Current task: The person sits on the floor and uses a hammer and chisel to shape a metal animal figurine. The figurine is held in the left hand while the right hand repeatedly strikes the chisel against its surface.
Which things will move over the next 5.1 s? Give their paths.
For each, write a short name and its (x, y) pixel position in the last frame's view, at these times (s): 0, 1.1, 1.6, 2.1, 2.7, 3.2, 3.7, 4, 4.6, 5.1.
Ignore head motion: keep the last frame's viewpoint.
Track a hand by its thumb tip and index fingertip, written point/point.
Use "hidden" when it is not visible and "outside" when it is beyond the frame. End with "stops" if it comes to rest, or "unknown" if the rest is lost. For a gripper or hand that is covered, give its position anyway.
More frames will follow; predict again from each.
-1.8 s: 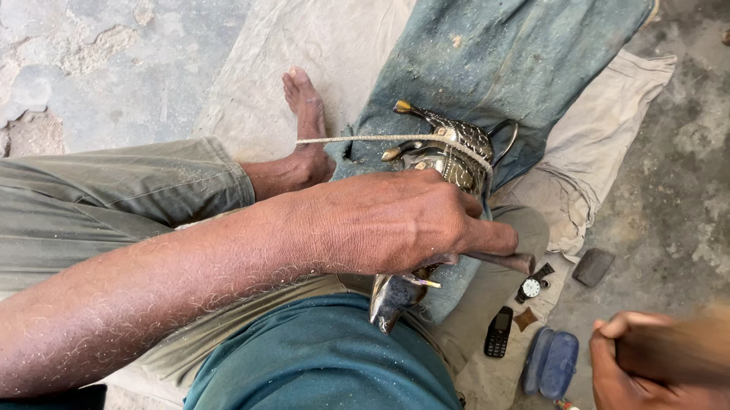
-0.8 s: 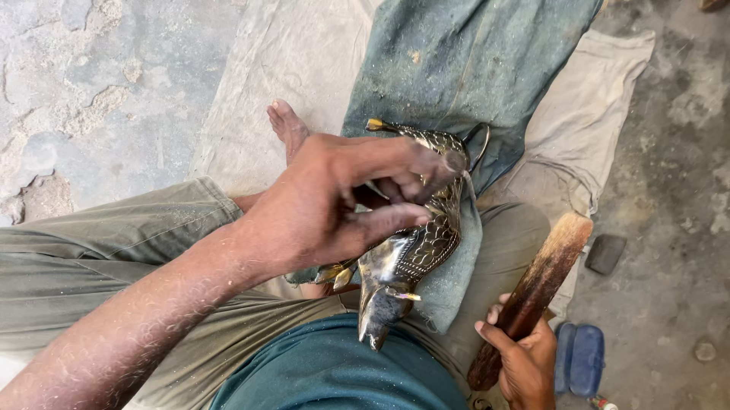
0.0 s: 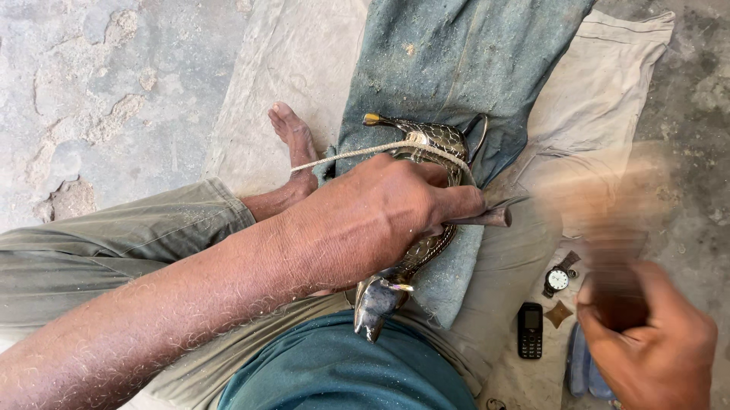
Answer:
metal chisel: (473, 218) (479, 239) (472, 221) (471, 237) (464, 254) (368, 174) (478, 263) (477, 281) stops
wooden mallet stick: (610, 245) (617, 324) (612, 316) (594, 297) (618, 334) (560, 302) (643, 320) (649, 391) (581, 366) (673, 403)
left hand: (435, 225)/(492, 205) (458, 220)/(494, 225) (452, 211)/(485, 195) (433, 222)/(487, 222) (450, 235)/(496, 240) (384, 218)/(381, 192) (453, 285)/(519, 257) (445, 290)/(518, 278) (444, 292)/(523, 285) (440, 289)/(525, 276)
right hand: (579, 299)/(598, 261) (514, 315)/(542, 293) (509, 314)/(539, 298) (535, 310)/(568, 281) (528, 306)/(559, 292) (511, 317)/(534, 295) (547, 357)/(596, 314) (525, 383)/(561, 357) (548, 390)/(575, 379) (543, 386)/(567, 381)

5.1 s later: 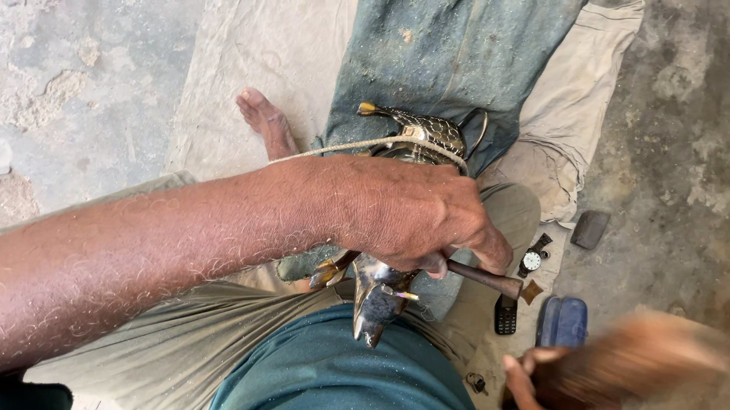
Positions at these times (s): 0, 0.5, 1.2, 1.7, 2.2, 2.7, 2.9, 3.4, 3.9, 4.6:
metal chisel: (476, 274) (476, 271) (476, 265) (482, 262) (485, 257) (482, 258) (484, 257) (486, 254) (485, 251) (479, 246)
wooden mallet stick: (627, 364) (622, 381) (543, 327) (611, 338) (624, 359) (567, 325) (626, 377) (640, 374) (636, 382) (624, 326)
left hand: (435, 284)/(517, 269) (443, 283)/(529, 274) (430, 274)/(501, 264) (440, 272)/(518, 260) (436, 263)/(512, 247) (445, 272)/(525, 262) (446, 267)/(522, 253) (445, 261)/(516, 247) (456, 266)/(532, 247) (449, 263)/(518, 247)
right hand: (516, 357)/(538, 351) (515, 359)/(531, 356) (517, 347)/(537, 339) (518, 348)/(548, 319) (516, 346)/(539, 340) (537, 341)/(550, 345) (550, 356)/(563, 352) (548, 350)/(567, 348) (567, 354)/(582, 373) (552, 347)/(577, 345)

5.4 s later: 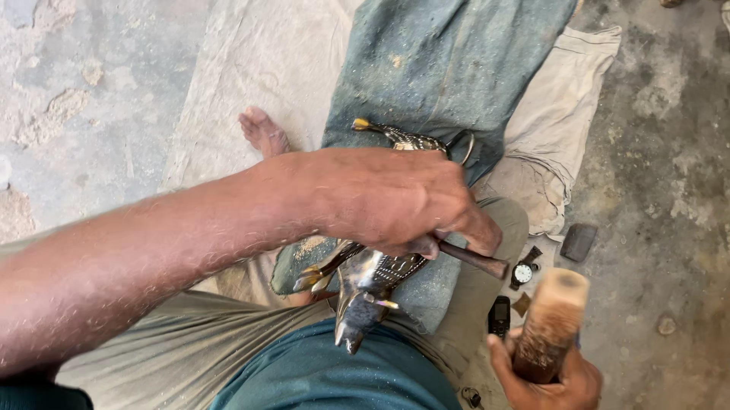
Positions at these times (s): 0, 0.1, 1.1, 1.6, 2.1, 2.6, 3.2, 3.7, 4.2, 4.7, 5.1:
metal chisel: (465, 255) (488, 237) (401, 187) (417, 194) (426, 201) (417, 200) (422, 210) (423, 212) (420, 206) (420, 212) (410, 213)
wooden mallet stick: (550, 326) (611, 354) (554, 242) (624, 223) (625, 247) (608, 237) (598, 217) (596, 231) (545, 212) (590, 217) (519, 225)
left hand: (447, 266)/(511, 256) (477, 251)/(531, 228) (380, 225)/(414, 171) (398, 234)/(437, 171) (405, 241)/(443, 171) (397, 238)/(435, 178) (399, 241)/(452, 193) (387, 237)/(441, 194) (393, 239)/(440, 181) (392, 243)/(435, 191) (386, 248)/(416, 195)
right hand: (511, 355)/(526, 347) (502, 352)/(516, 346) (500, 303)/(513, 273) (567, 260)/(589, 224) (585, 254)/(617, 211) (552, 278)/(562, 232) (537, 283)/(553, 239) (523, 285)/(542, 256) (529, 281)/(535, 239) (527, 282)/(540, 244) (522, 287)/(520, 244)

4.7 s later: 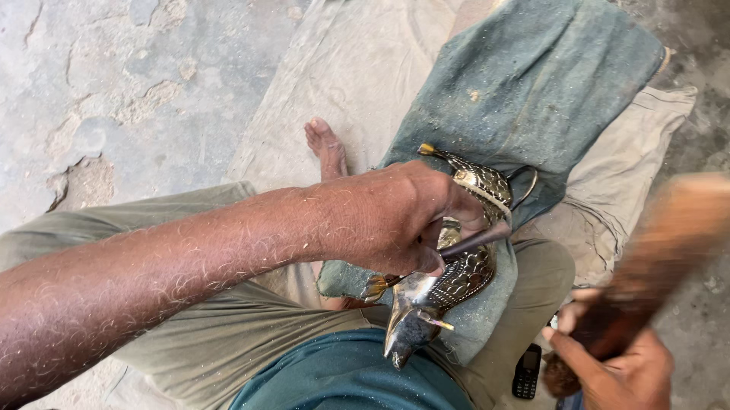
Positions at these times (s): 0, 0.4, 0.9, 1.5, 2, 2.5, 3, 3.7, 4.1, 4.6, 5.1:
engraved metal bull figurine: (456, 253) (456, 253) (456, 253) (456, 253) (445, 269) (440, 260) (427, 271) (441, 286) (433, 280) stops
metal chisel: (468, 243) (456, 242) (452, 260) (449, 277) hidden hidden hidden (474, 263) (494, 272) (491, 267) (498, 288)
wooden mallet stick: (641, 279) (560, 273) (586, 288) (648, 286) (598, 317) (555, 283) (541, 281) (520, 292) (681, 323) (642, 284) (698, 325)
left hand: (434, 268)/(486, 224) (427, 271)/(465, 224) (421, 289)/(464, 258) (446, 323)/(449, 294) outside outside outside (461, 298)/(456, 273) (472, 299)/(482, 277) (470, 294)/(506, 244) (479, 310)/(521, 268)
right hand: (561, 334)/(581, 297) (554, 339)/(557, 293) (564, 342)/(571, 308) (500, 321)/(526, 301) (496, 369)/(515, 342) (486, 330)/(496, 310) (472, 340)/(484, 317) (465, 358)/(480, 329) (556, 374)/(585, 354) (590, 346)/(608, 313) (615, 370)/(623, 334)

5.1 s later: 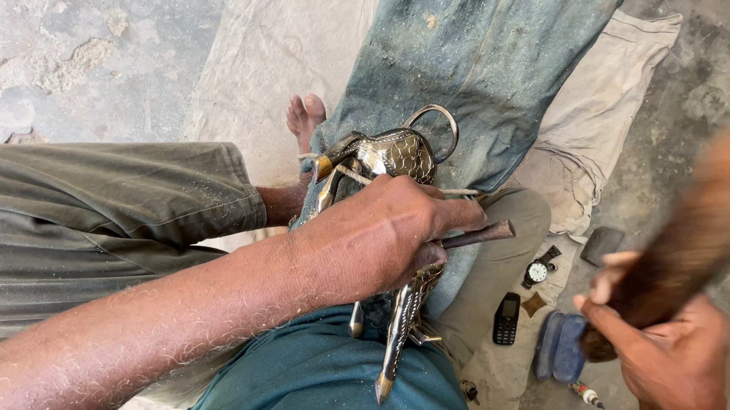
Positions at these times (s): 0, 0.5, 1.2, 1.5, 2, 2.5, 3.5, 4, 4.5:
metal chisel: (470, 238) (466, 228) (469, 242) (467, 225) (468, 234) (464, 223) (467, 229) (465, 223) (468, 233)
wooden mallet stick: (673, 260) (580, 247) (582, 269) (604, 242) (623, 239) (666, 242) (634, 237) (640, 236) (642, 239)
left hand: (451, 262)/(494, 215) (437, 255)/(478, 202) (440, 261)/(489, 222) (440, 253)/(489, 199) (447, 262)/(489, 214) (442, 258)/(480, 197) (437, 263)/(495, 203) (439, 259)/(471, 202) (439, 264)/(478, 201)
right hand: (592, 310)/(600, 275) (583, 318)/(588, 273) (580, 329)/(587, 288) (581, 319)/(590, 279) (584, 313)/(594, 282) (584, 309)/(594, 272) (582, 317)/(589, 283) (574, 305)/(584, 262) (581, 314)/(585, 269)

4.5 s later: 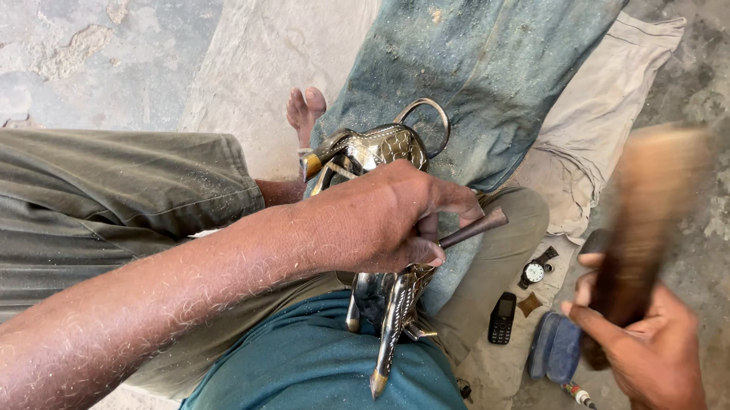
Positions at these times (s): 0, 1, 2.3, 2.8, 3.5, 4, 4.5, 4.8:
metal chisel: (468, 231) (468, 234) (469, 238) (467, 241) (475, 261) (468, 251) (466, 261) (391, 234)
wooden mallet stick: (639, 241) (624, 244) (574, 254) (660, 243) (655, 322) (660, 317) (670, 321) (510, 276)
left hand: (437, 261)/(478, 200) (437, 265)/(478, 203) (443, 271)/(480, 217) (443, 272)/(482, 209) (452, 291)/(500, 242) (430, 283)/(480, 224) (434, 289)/(473, 242) (410, 279)/(443, 224)
right hand: (577, 315)/(582, 270) (581, 317)/(590, 287) (587, 322)/(595, 277) (582, 322)/(597, 286) (591, 329)/(605, 291) (587, 330)/(612, 308) (604, 322)/(628, 291) (533, 334)/(540, 294)

